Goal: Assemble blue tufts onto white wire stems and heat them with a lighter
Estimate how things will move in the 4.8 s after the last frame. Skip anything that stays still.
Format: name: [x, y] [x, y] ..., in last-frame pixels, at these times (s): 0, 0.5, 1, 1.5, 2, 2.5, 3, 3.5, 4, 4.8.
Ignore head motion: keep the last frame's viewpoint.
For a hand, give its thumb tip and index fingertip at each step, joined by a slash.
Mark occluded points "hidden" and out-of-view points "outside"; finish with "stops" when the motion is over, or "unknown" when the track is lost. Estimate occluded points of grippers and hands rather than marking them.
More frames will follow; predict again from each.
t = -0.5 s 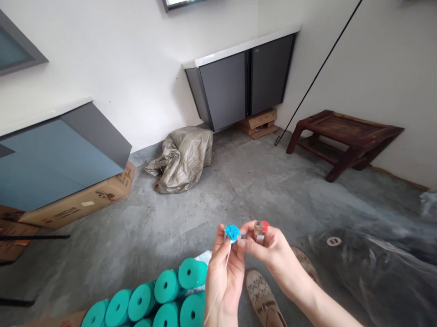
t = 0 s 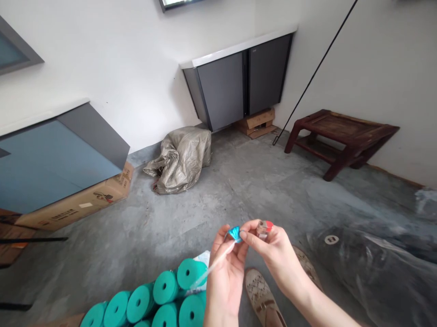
blue tuft bundle with white stem: [235, 234] [231, 241] [231, 242] [232, 243] [232, 242] [229, 243] [230, 243] [230, 243] [224, 245] hidden
lighter with red button: [265, 228] [265, 236] [263, 235] [263, 236] [264, 238] [264, 238] [260, 244] [263, 233] [289, 215] hidden
right hand: [240, 235]/[242, 236] [236, 246]/[240, 246] [237, 242]/[240, 244] [236, 244]/[237, 241] [236, 242]/[236, 243] [237, 240]/[238, 243] [237, 243]/[236, 246] [239, 239]/[241, 244] [257, 219]/[261, 228] unknown

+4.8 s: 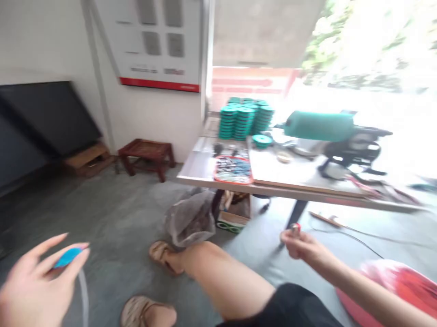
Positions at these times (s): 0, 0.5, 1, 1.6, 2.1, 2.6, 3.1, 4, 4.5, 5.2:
blue tuft bundle with white stem: hidden hidden [296, 286] outside outside outside outside outside outside [278, 224]
lighter with red button: [296, 230] outside [376, 272] [314, 316] [313, 316] [312, 313] [319, 312] outside outside [313, 235]
right hand: [283, 236]/[286, 242] outside [359, 273]/[360, 273] outside outside outside outside outside outside [301, 250]/[290, 263]

